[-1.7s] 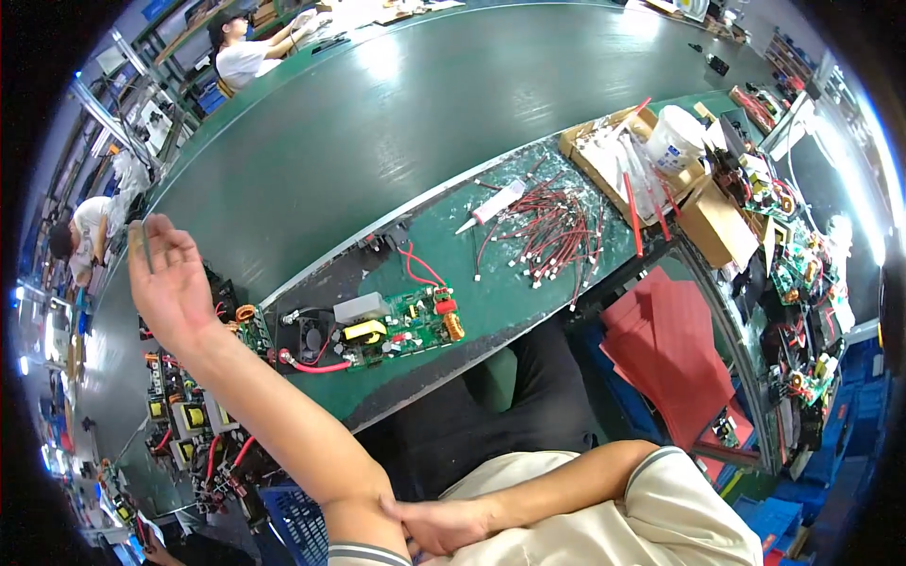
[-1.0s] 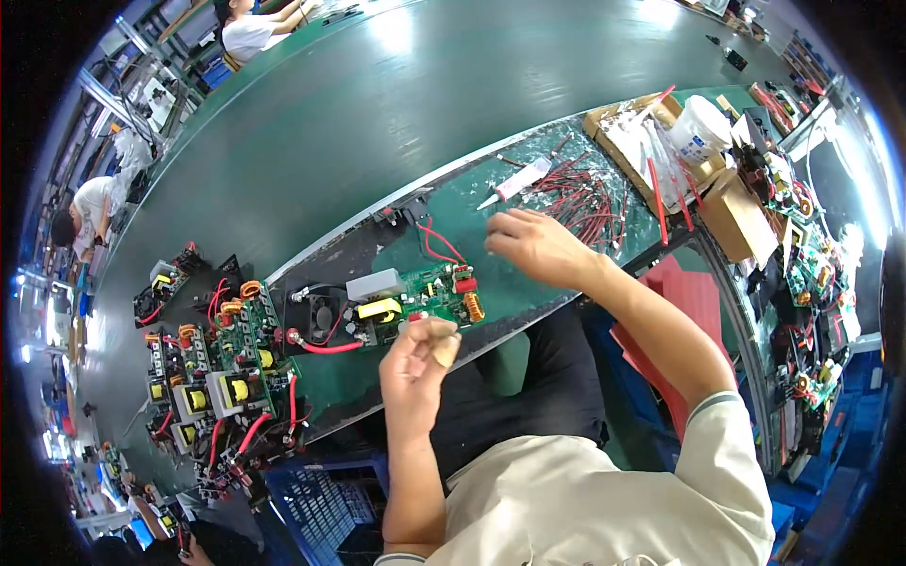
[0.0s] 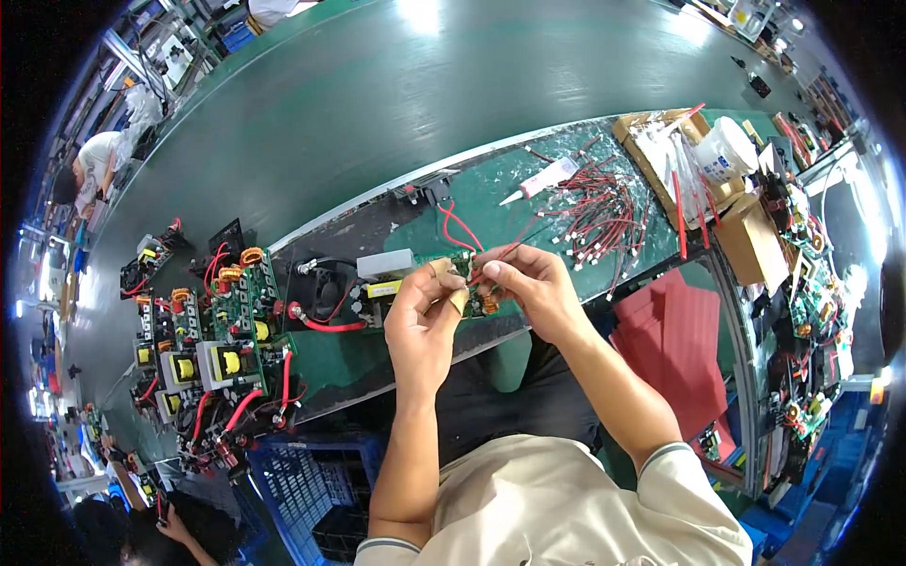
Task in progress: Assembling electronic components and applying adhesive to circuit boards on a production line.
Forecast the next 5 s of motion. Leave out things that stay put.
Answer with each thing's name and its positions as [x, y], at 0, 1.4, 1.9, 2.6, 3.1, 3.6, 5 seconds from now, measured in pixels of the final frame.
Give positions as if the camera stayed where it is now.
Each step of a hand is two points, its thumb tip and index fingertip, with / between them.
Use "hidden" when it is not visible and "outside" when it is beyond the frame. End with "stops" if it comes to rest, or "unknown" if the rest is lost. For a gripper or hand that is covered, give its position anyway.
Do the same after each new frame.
black vented socket panel: [426, 190] [426, 190] [426, 190] [426, 190] [426, 190] [426, 190] [529, 243]
thin red and black connector wire: [512, 243] [446, 275] [447, 275] [447, 270] [428, 252] [452, 247] [472, 269]
left hand: [460, 291]/[444, 263] [448, 346]/[426, 300] [445, 342]/[423, 290] [450, 340]/[428, 298] [443, 331]/[419, 290] [431, 256]/[420, 204] [478, 292]/[480, 272]
right hand: [492, 264]/[479, 261] [433, 285]/[431, 277] [432, 285]/[429, 276] [431, 283]/[432, 275] [431, 278]/[431, 271] [462, 252]/[462, 246] [528, 273]/[529, 251]

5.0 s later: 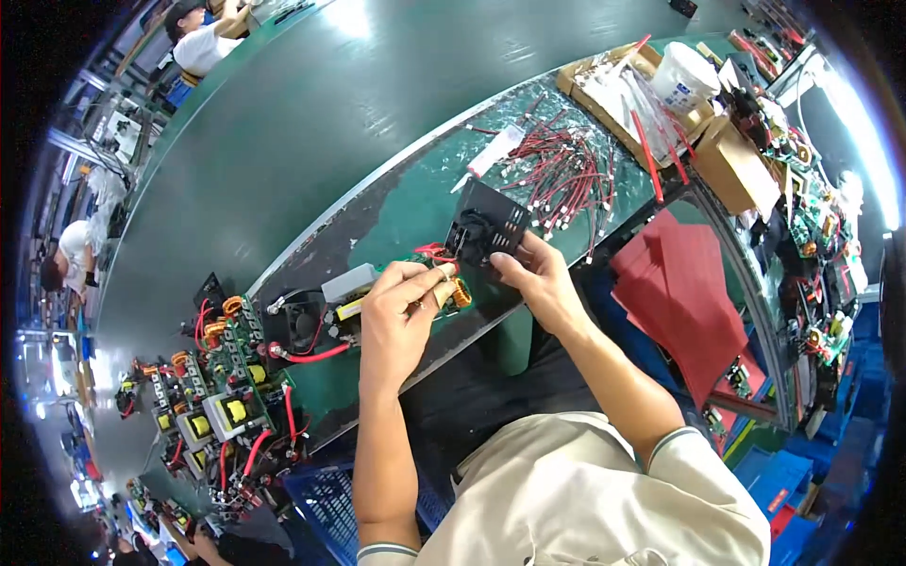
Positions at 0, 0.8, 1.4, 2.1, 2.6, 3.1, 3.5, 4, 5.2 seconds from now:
green circuit board assembly with fan: [361, 307] [361, 307] [361, 307] [361, 307] [361, 307] [361, 307] [361, 307] [361, 307] [380, 296]
black vented socket panel: [487, 226] [462, 228] [454, 234] [441, 239] [454, 225] [449, 227] [439, 235] [438, 240] [419, 180]
thin red and black connector wire: [432, 269] [433, 274] [434, 273] [427, 279] [423, 284] [427, 274] hidden hidden [399, 239]
left hand: [444, 291]/[441, 271] [439, 288]/[444, 267] [439, 286]/[442, 275] [437, 287]/[436, 273] [429, 300]/[424, 290] [429, 286]/[428, 268] [431, 281]/[431, 269] [429, 284]/[429, 274] [427, 314]/[377, 258]
right hand: [495, 257]/[491, 234] [471, 270]/[469, 249] [470, 275]/[467, 246] [466, 279]/[464, 244] [467, 263]/[464, 239] [466, 265]/[465, 237] [465, 274]/[459, 238] [465, 286]/[457, 245] [454, 298]/[426, 233]

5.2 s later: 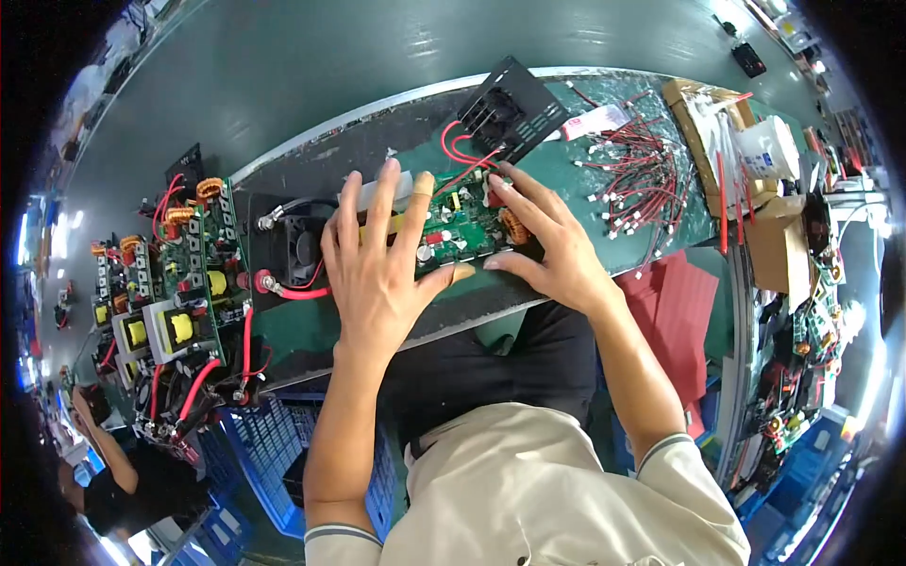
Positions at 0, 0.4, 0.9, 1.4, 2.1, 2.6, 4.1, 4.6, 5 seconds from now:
red-handled brush: [722, 201] [722, 201] [722, 201] [739, 182] [748, 186] [741, 190] [627, 330] [595, 339] [665, 283]
left hand: [453, 267]/[424, 183] [457, 265]/[420, 189] [442, 270]/[373, 195] [429, 280]/[365, 220] [418, 263]/[365, 215] [415, 261]/[367, 217] unknown
right hand: [492, 259]/[492, 176] [485, 269]/[490, 183] [525, 259]/[544, 185] [731, 189]/[737, 173] [736, 169]/[734, 166] [728, 177]/[726, 163] [559, 296]/[547, 285] [523, 296]/[504, 290] [606, 250]/[592, 227]

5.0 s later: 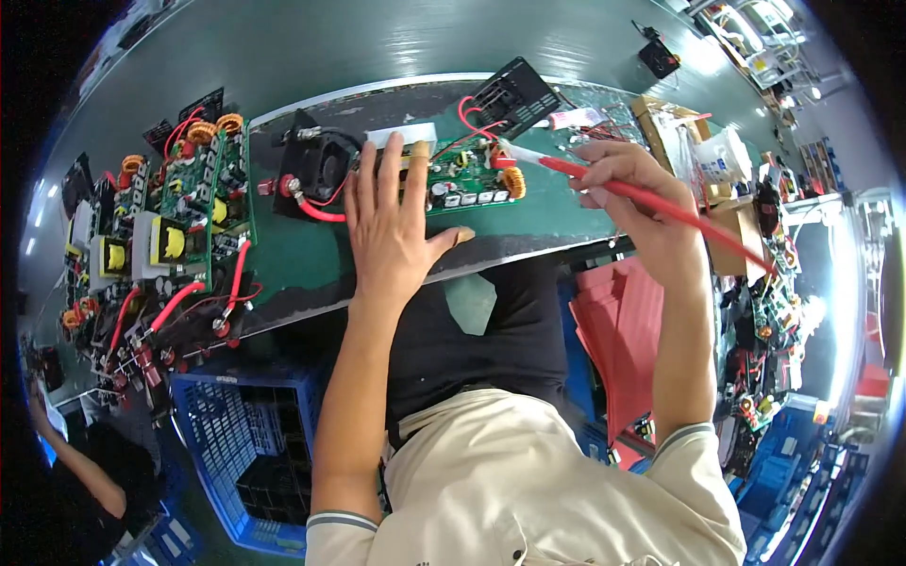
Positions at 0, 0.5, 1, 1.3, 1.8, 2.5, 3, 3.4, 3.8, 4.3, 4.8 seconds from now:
green circuit board assembly with fan: [425, 174] [425, 174] [425, 174] [425, 174] [425, 174] outside [229, 0] stops
black vented socket panel: [514, 98] [514, 98] [514, 98] [514, 98] [514, 98] [369, 17] [209, 43] stops
red-handled brush: [648, 205] [629, 220] [609, 215] [606, 211] [690, 221] [686, 194] stops
green circuit board assembly with fan: [657, 55] [657, 55] [657, 55] [657, 55] [657, 55] [657, 55] [657, 55] [582, 38] [560, 17] outside [458, 213]
left hand: [462, 232]/[425, 144] [462, 231]/[424, 144] [459, 235]/[423, 148] [462, 228]/[429, 140] [304, 178]/[246, 115] [242, 2]/outside outside/[498, 9] [604, 35]/[551, 3] outside unknown
right hand: [597, 189]/[587, 169] [564, 219]/[554, 200] [537, 220]/[526, 203] [542, 202]/[529, 184] [691, 188]/[690, 168] [570, 220]/[559, 193] [520, 83]/[478, 84] [579, 148]/[502, 129] [572, 204]/[532, 196] [675, 254]/[651, 249] [556, 268]/[541, 245]

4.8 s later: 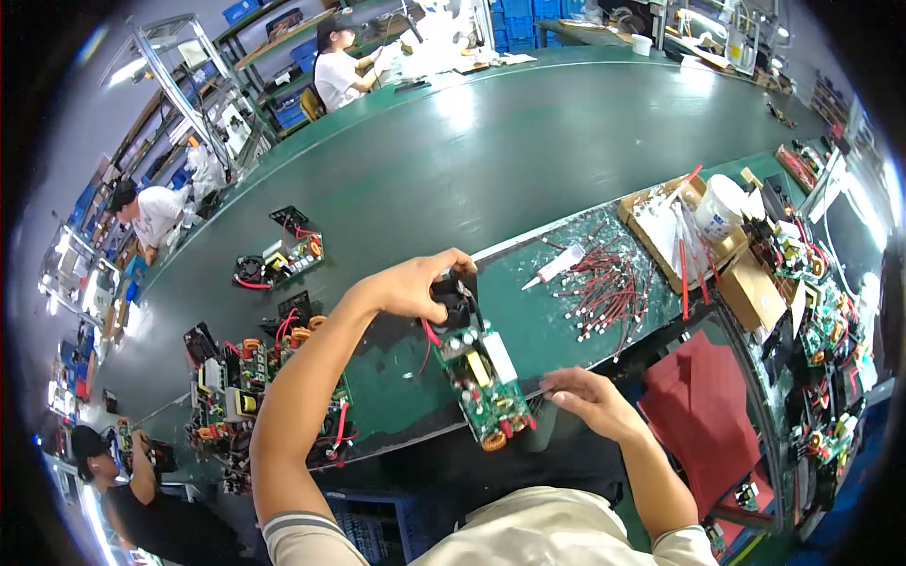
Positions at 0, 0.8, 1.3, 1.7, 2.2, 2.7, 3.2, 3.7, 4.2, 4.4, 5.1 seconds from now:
left hand: [442, 313]/[471, 270] [434, 367]/[444, 340] [449, 331]/[450, 321] [455, 325]/[449, 324] [459, 324]/[456, 318] [455, 319]/[455, 310] [442, 336]/[440, 326] [432, 358]/[430, 352] stops
right hand: [555, 394]/[547, 378] [504, 309]/[502, 303] [483, 307]/[480, 304] [485, 310]/[480, 306] [481, 321]/[474, 324] [479, 318]/[480, 323] [487, 322]/[480, 324] [487, 322]/[481, 322] [490, 327]/[483, 325] stops

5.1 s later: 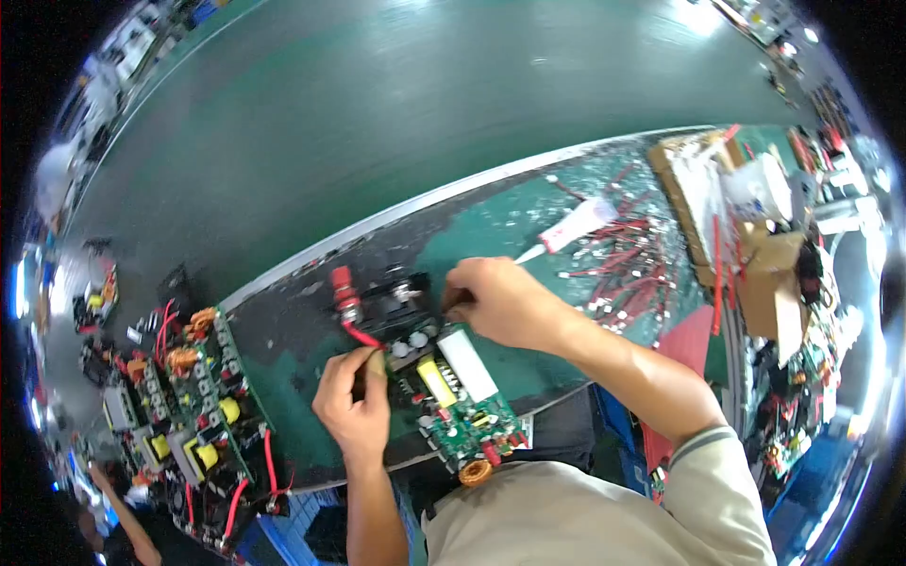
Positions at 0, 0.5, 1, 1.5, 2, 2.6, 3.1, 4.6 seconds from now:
green circuit board assembly with fan: [444, 382] [432, 362] [429, 361] [438, 382] [442, 383] [442, 383] [443, 384] [440, 374]
white adhesive tube: [573, 226] [563, 220] [567, 241] [530, 321] [527, 323] [525, 320] [525, 322] [551, 218]
left hand: [368, 360]/[365, 351] [365, 346]/[360, 338] [366, 345]/[364, 337] [373, 362]/[368, 358] [379, 365]/[370, 359] [377, 366]/[371, 359] [379, 366]/[372, 360] [371, 304]/[348, 241]
right hand: [453, 313]/[448, 305] [583, 198]/[600, 196] [593, 222]/[561, 219] [561, 301]/[527, 299] [556, 312]/[527, 311] [556, 308]/[526, 307] [555, 312]/[530, 308] [533, 430]/[544, 422]

